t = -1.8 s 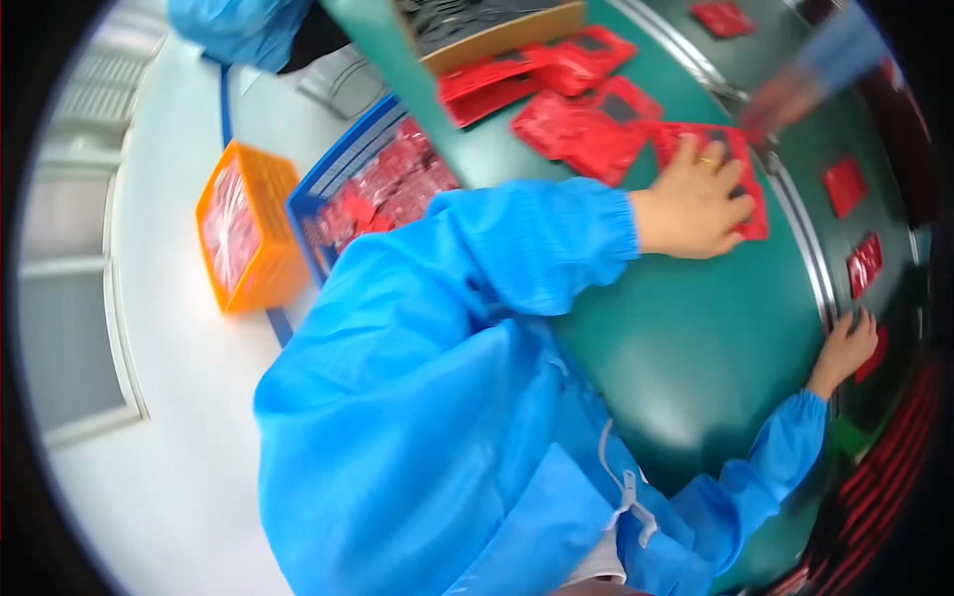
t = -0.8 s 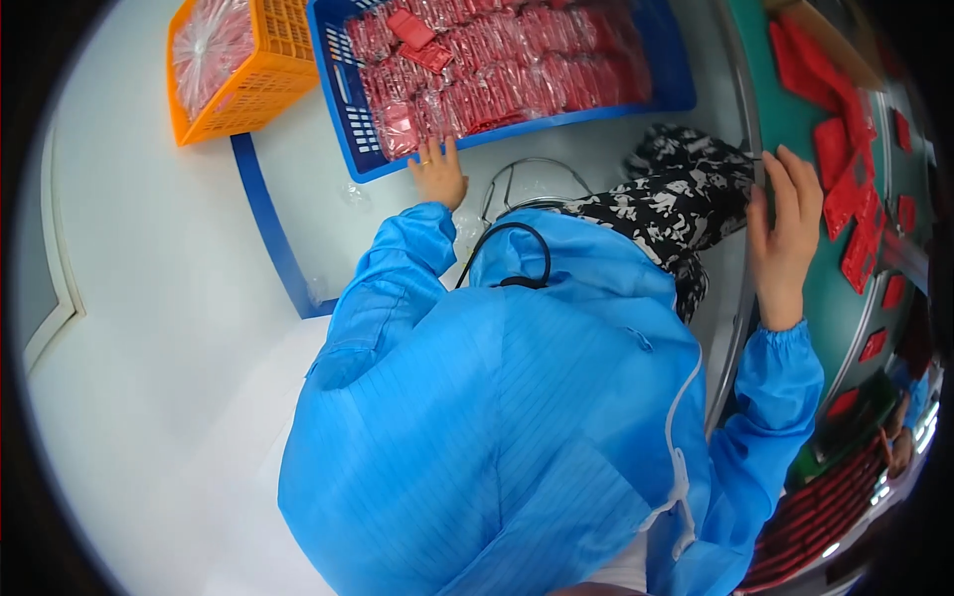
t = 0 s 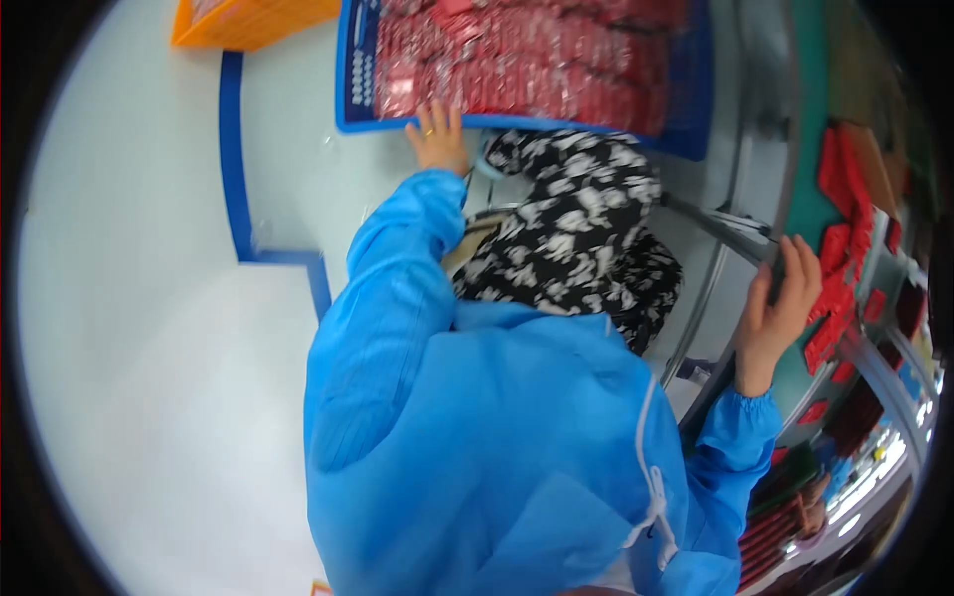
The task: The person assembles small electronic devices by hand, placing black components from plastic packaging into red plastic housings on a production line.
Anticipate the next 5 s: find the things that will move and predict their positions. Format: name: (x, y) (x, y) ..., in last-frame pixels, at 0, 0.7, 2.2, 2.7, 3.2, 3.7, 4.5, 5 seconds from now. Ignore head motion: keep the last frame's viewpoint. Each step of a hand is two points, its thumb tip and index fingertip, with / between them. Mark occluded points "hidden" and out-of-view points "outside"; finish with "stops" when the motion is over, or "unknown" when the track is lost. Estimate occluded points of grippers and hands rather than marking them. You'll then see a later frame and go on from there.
blue plastic crate: (519, 63) (549, 14) (624, 45) stops
bundle of bagged red housings: hidden (574, 22) outside (580, 1) (790, 266) (723, 458) (735, 457) (734, 467)
clear plastic bag: hidden hidden hidden hidden hidden hidden (711, 481) (726, 548)
bunch of clear plastic bags: hidden hidden hidden hidden hidden hidden (769, 439) (802, 451)
left hand: (455, 141)/(452, 105) (478, 157)/(474, 117) outside outside (754, 203)/(761, 138) (776, 441)/(767, 428) (750, 429)/(758, 441) (819, 457)/(820, 452)
right hand: (772, 268)/(788, 238) (625, 64)/(635, 66) (634, 9)/(624, 6) (651, 66)/(642, 18) (763, 448)/(814, 358) (711, 497)/(713, 479) (704, 477)/(718, 479) (729, 561)/(735, 560)

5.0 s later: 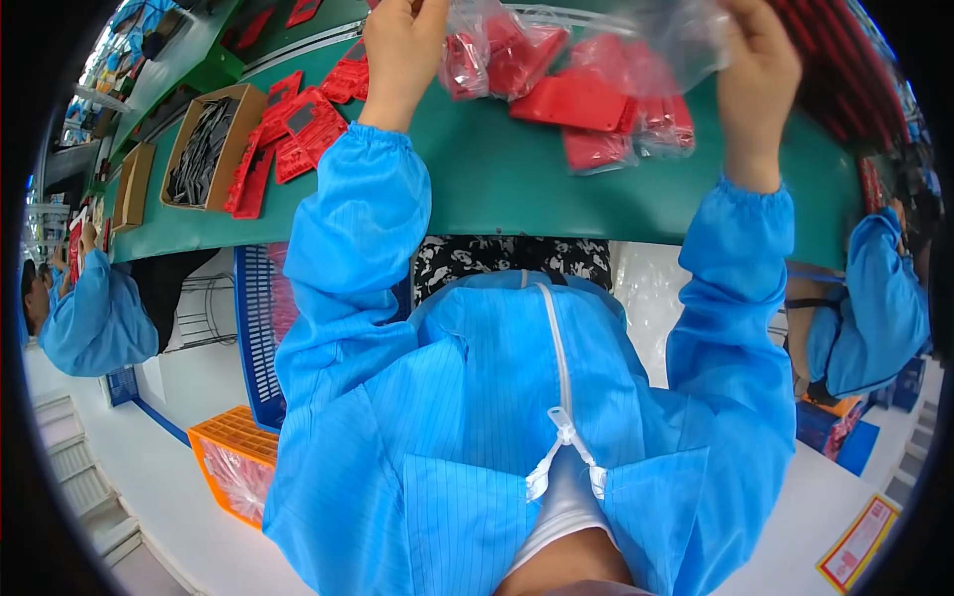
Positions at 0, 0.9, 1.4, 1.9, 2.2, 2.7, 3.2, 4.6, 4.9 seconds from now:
bunch of clear plastic bags: (455, 22) (468, 70) (466, 89) (421, 90) (367, 68) (443, 86) (449, 60) (458, 87) (385, 50)
left hand: outside (466, 75)/(472, 68) (474, 100)/(470, 91) (410, 81)/(409, 80) (375, 27)/(379, 34) (495, 90)/(474, 66) (472, 13)/(470, 1) outside outside
right hand: (698, 18)/(690, 7) (647, 275)/(646, 263) (651, 257)/(652, 254) (613, 344)/(607, 342) (624, 173)/(609, 148) (671, 64)/(667, 56) (766, 25)/(765, 20) outside (650, 136)/(649, 106)

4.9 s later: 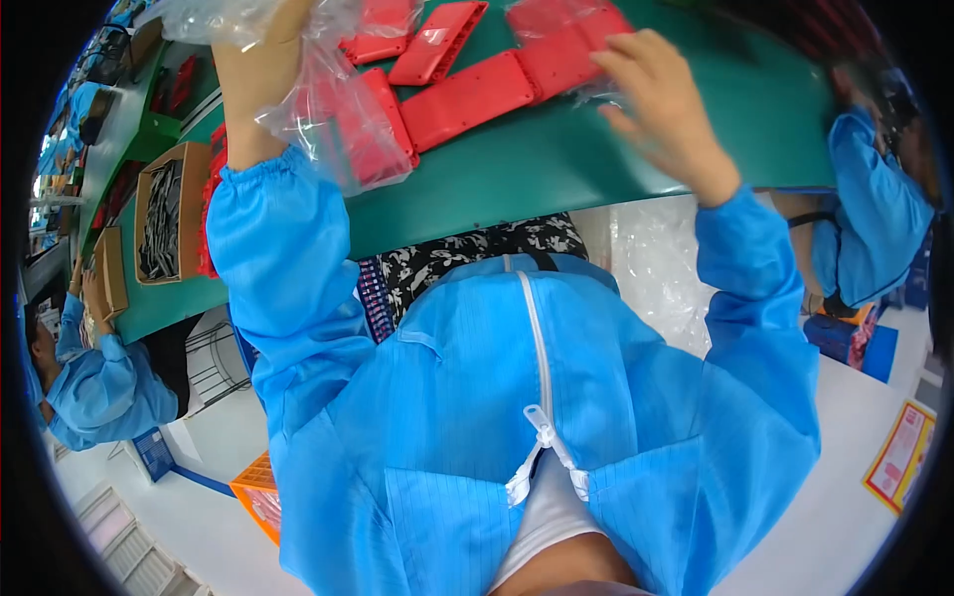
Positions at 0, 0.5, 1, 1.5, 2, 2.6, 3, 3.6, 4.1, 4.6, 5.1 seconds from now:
red housing with black insert: (286, 89) (286, 89) (286, 89) (286, 89) (286, 89) (286, 89) (286, 89) (286, 89) (286, 89) (286, 89) (302, 69)
bunch of clear plastic bags: (306, 67) (482, 58) (456, 45) (556, 72) (438, 31) (609, 2) (550, 4) (603, 233) hidden hidden hidden
left hand: outside (520, 57)/(514, 45) outside (582, 38)/(590, 11) outside (645, 58)/outside (604, 34)/(638, 4) (618, 172)/(655, 181) (653, 189)/(646, 163) outside (339, 88)/(309, 76)
right hand: (614, 86)/(605, 56) (602, 82)/(599, 72) (645, 54)/(646, 30) (605, 23)/(597, 21) (561, 20)/(579, 25) outside (603, 99)/(642, 45) (603, 275)/(625, 240) (720, 229)/(733, 209) (653, 105)/(631, 44) (658, 118)/(635, 47)

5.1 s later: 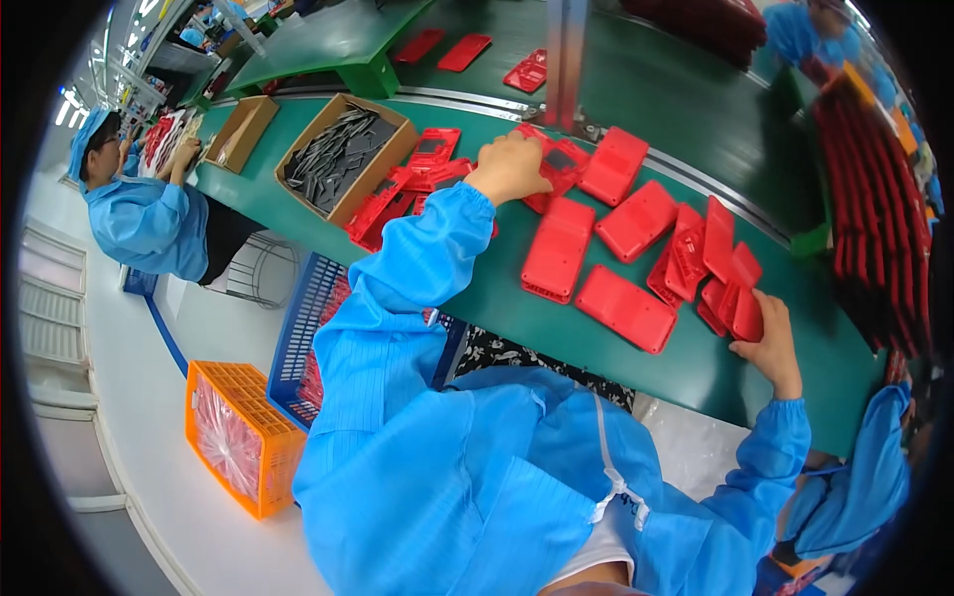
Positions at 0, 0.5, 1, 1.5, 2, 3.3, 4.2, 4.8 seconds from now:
red housing with black insert: (558, 167) (562, 163) (618, 125) (647, 70) (533, 66) stops
red plastic housing: (748, 313) (745, 308) (757, 311) (743, 118) (674, 111) stops
red plastic housing: (730, 307) (729, 301) (745, 306) (753, 157) (747, 146) (723, 137) stops
red plastic housing: (613, 164) (613, 164) (613, 164) (613, 164) (611, 152) (516, 151) (516, 151) (591, 150)
flat black component: hidden hidden hidden hidden hidden hidden (659, 218) (676, 247)
left hand: (546, 183)/(529, 152) (547, 178)/(532, 151) (586, 131)/(576, 124) (653, 118)/(627, 79) (641, 138)/(644, 102) (352, 149)/(352, 136) (650, 217)/(645, 217) (597, 168)/(581, 155)
right hand: (740, 348)/(757, 289) (734, 341)/(757, 290) (743, 348)/(769, 297) (742, 127)/(736, 142) (744, 125)/(760, 119) (731, 270)/(730, 256) (668, 233)/(664, 228) (681, 262)/(690, 223)

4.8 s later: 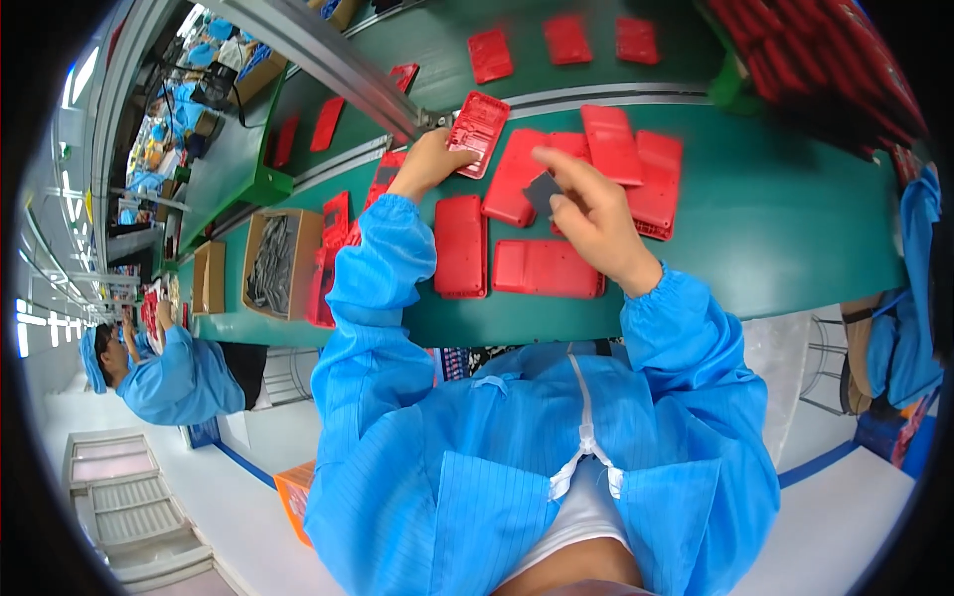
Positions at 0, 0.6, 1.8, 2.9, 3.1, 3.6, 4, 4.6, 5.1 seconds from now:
red plastic housing: (479, 131) (494, 115) (487, 140) (552, 254) (544, 241) (524, 93) (554, 47) (602, 58) (602, 58)
red plastic housing: (654, 182) (654, 182) (654, 182) (654, 182) (654, 182) (656, 162) (676, 119) (690, 29) (688, 33)
flat black component: (543, 192) (538, 146) (511, 162) hidden hidden (516, 73) (560, 56) (599, 44) (599, 44)
left hand: (473, 151)/(458, 146) (502, 181)/(503, 153) (509, 193)/(508, 167) (531, 268)/(525, 255) (525, 250)/(522, 237) (518, 78)/(525, 74) (612, 34)/(598, 28) (513, 103)/(515, 82) (435, 234)/(438, 221)
right hand: (558, 203)/(544, 161) (553, 137)/(551, 134) (523, 175)/(519, 156) (552, 260)/(539, 248) (545, 249)/(535, 235) (643, 206)/(670, 155) (682, 146)/(699, 111) (702, 34)/(705, 33) (683, 52)/(685, 42)

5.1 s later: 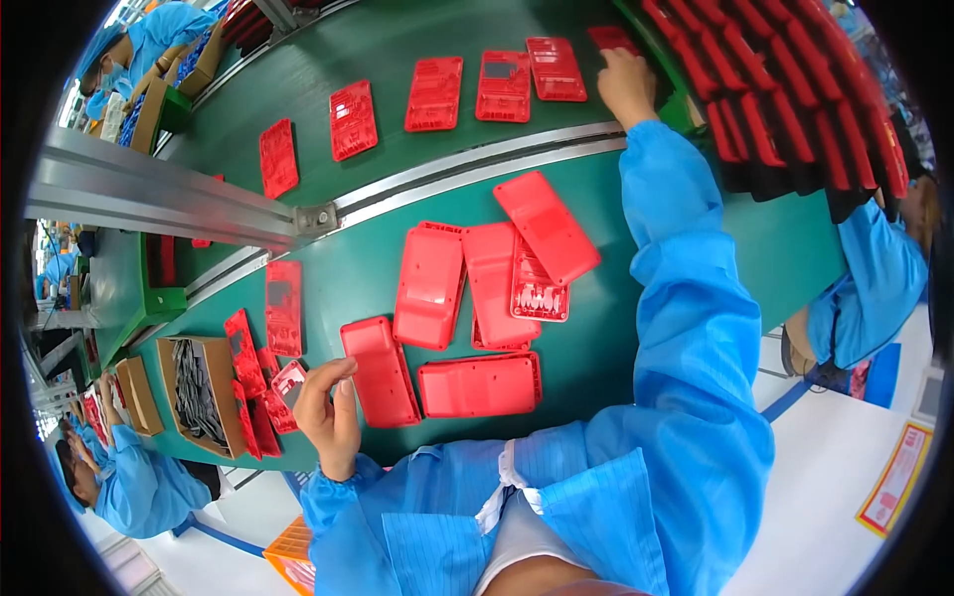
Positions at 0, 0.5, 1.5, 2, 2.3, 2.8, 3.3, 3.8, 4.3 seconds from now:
red plastic housing: (613, 42) (568, 54) hidden hidden hidden hidden hidden hidden hidden
flat black component: hidden hidden hidden hidden (189, 394) (380, 433) (426, 448) (408, 432) (437, 444)
left hand: (353, 380)/(351, 363) (415, 403)/(400, 381) (213, 367)/(203, 358) (191, 369)/(184, 355) (181, 393)/(177, 388) (352, 446)/(346, 436) (401, 443)/(433, 440) (405, 444)/(418, 423) (192, 400)/(192, 390)
right hand: (607, 66)/(608, 53) (578, 65)/(564, 55) (618, 190)/(609, 175) (617, 186)/(608, 172) (618, 190)/(609, 175) (501, 407)/(486, 383) (439, 461)/(417, 436) (417, 443)/(391, 414) (450, 446)/(442, 438)

